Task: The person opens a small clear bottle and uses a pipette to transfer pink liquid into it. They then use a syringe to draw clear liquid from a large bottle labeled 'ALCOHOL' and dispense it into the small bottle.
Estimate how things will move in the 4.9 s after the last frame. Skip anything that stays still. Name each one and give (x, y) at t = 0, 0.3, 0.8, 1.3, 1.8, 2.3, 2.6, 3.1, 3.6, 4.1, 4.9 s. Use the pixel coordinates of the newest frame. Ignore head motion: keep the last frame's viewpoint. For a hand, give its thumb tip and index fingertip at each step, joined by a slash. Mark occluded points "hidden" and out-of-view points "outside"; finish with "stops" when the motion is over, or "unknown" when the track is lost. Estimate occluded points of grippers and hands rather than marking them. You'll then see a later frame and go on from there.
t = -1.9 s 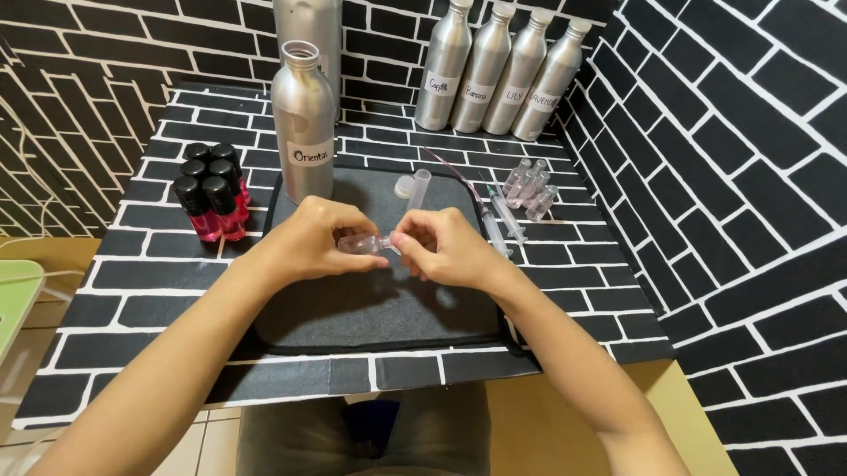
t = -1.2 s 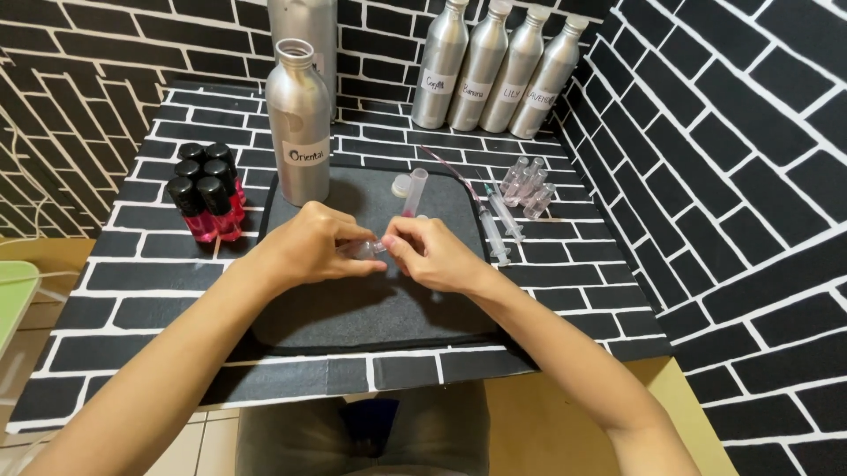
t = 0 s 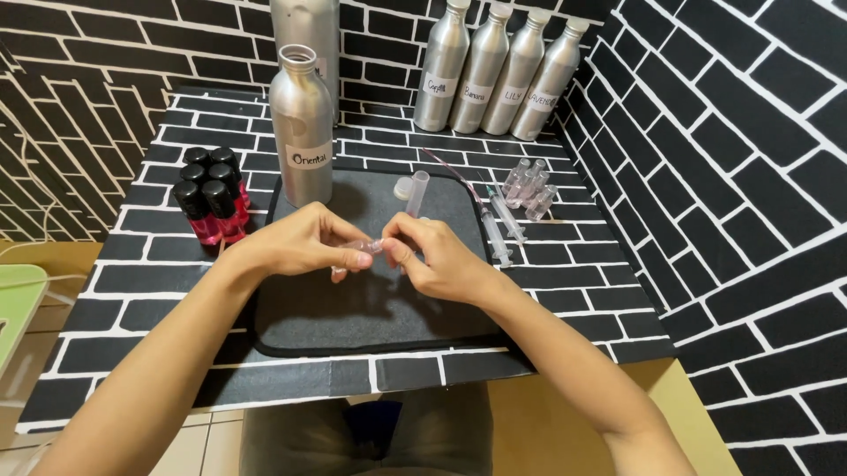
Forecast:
tiny translucent bottle plug: (380, 245) (385, 240) (387, 245) (389, 251) (390, 257) (392, 259) (394, 257) hidden hidden hidden hidden
left hand: (369, 265)/(374, 262) (376, 262)/(377, 244) (384, 270)/(386, 245) (384, 282)/(391, 262) (384, 269)/(386, 273) (387, 271)/(387, 266) (388, 271)/(387, 261) (384, 260)/(384, 237) (383, 263)/(384, 233) (386, 272)/(392, 236) (387, 276)/(393, 243)
right hand: (383, 238)/(389, 254) (395, 250)/(396, 257) (392, 253)/(407, 267) (393, 265)/(413, 274) (397, 261)/(407, 272) (402, 261)/(412, 273) (390, 264)/(408, 272) (384, 237)/(402, 260) (390, 240)/(405, 261) (397, 248)/(410, 264) (404, 258)/(422, 268)

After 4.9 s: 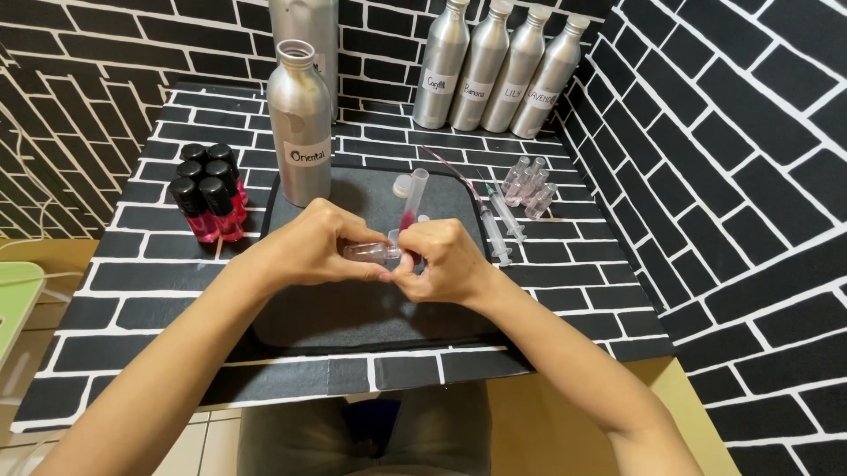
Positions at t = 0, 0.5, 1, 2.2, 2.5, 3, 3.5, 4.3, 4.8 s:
left hand: (386, 273)/(392, 240) (381, 259)/(386, 241) (387, 263)/(393, 257) (385, 256)/(376, 264) (384, 256)/(377, 266) (376, 254)/(368, 257) (384, 259)/(377, 266) stops
right hand: (403, 256)/(421, 266) (394, 255)/(398, 246) (397, 258)/(397, 258) (395, 256)/(397, 257) (397, 258)/(395, 260) (391, 258)/(398, 251) (394, 259)/(397, 260) stops

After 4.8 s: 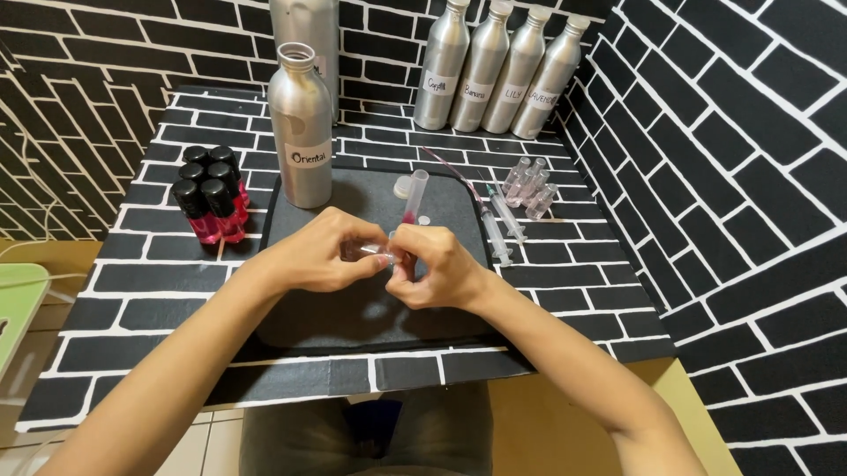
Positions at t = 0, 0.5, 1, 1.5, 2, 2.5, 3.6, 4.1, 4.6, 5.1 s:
tiny translucent bottle plug: hidden hidden (387, 252) (393, 265) (394, 271) (393, 271) hidden (387, 256) hidden hidden
left hand: (386, 258)/(381, 268) (381, 248)/(376, 254) (378, 253)/(373, 264) (381, 261)/(372, 278) (384, 272)/(375, 287) (385, 272)/(381, 288) (389, 275)/(375, 287) (377, 256)/(374, 275) (386, 263)/(374, 281) (382, 263)/(380, 280)
right hand: (393, 261)/(399, 264) (399, 258)/(404, 261) (381, 257)/(390, 250) (383, 271)/(394, 264) (388, 276)/(395, 269) (387, 277)/(398, 272) (391, 277)/(393, 276) (385, 260)/(386, 250) (390, 269)/(388, 267) (391, 268)/(391, 267)

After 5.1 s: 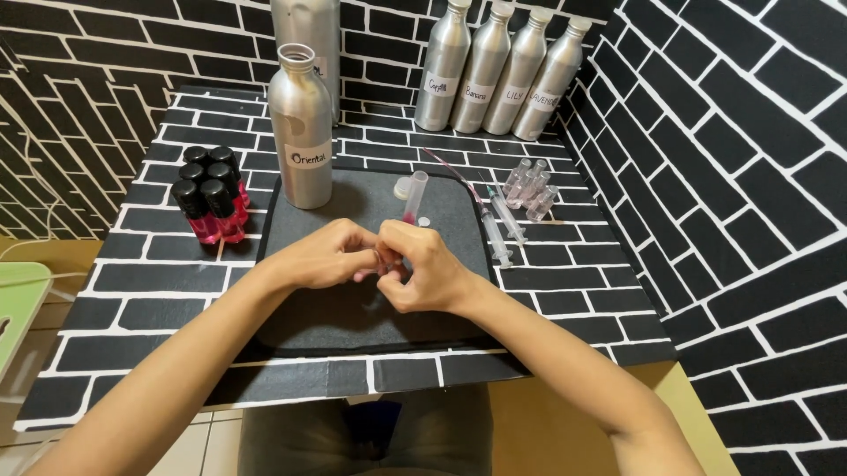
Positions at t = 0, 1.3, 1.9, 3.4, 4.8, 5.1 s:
small clear glass bottle: (375, 259) (356, 238) (358, 243) (361, 237) (372, 227) (371, 227)
tiny translucent bottle plug: hidden (391, 241) hidden hidden (426, 211) (426, 211)
left hand: (381, 264)/(380, 281) (365, 236)/(362, 255) (372, 243)/(367, 230) (369, 254)/(365, 229) (373, 229)/(376, 207) (372, 229)/(377, 207)
right hand: (390, 270)/(390, 269) (390, 241)/(389, 235) (447, 217)/(445, 212) (405, 217)/(407, 188) (424, 201)/(411, 183) (425, 201)/(411, 186)

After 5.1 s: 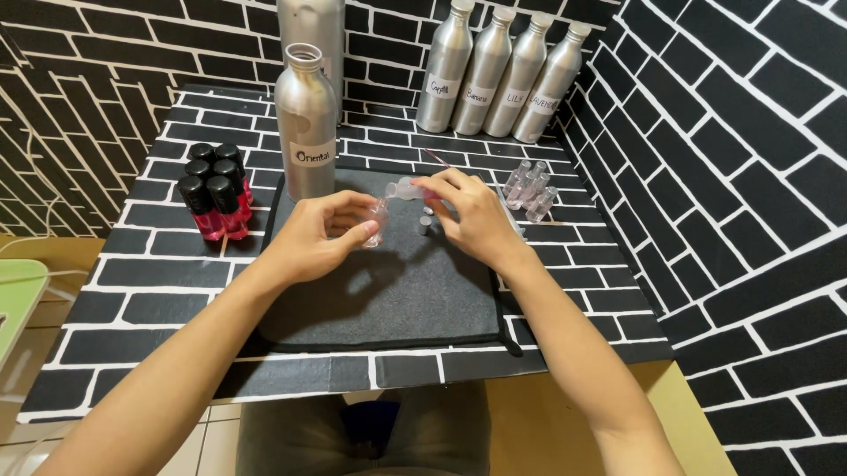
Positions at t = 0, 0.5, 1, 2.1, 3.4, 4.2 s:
right hand: (428, 201)/(415, 186) (429, 195)/(417, 184) (433, 191)/(422, 184) stops

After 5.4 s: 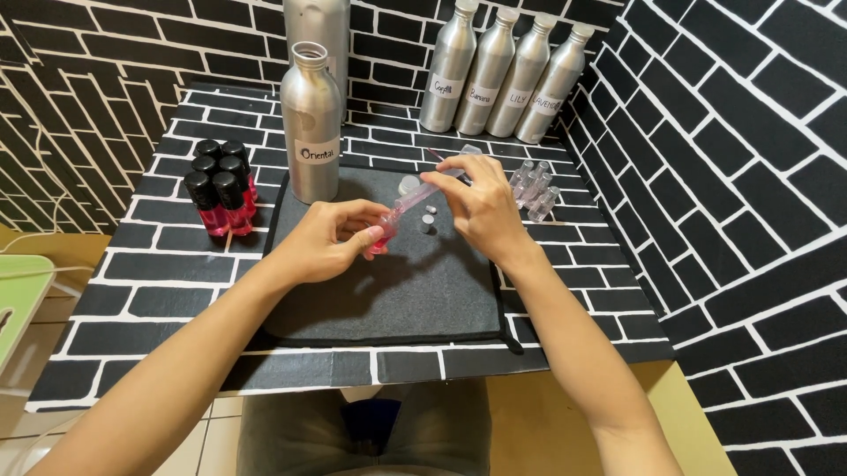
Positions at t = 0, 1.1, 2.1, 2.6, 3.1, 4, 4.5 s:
small clear glass bottle: (381, 235) (382, 236) (383, 245) (383, 255) stops
clear plastic graduated cylinder: (427, 186) (429, 184) (438, 178) (406, 178) (396, 183) stops
left hand: (380, 230)/(390, 216) (380, 231)/(392, 218) (386, 252)/(389, 231) (385, 271)/(388, 244) (373, 265)/(385, 233) (354, 174)/(285, 113) (343, 167)/(296, 121)
right hand: (442, 184)/(428, 180) (444, 182)/(425, 178) (432, 190)/(433, 167) (400, 190)/(404, 170) (390, 204)/(398, 178) (447, 199)/(442, 189) (391, 209)/(399, 200)

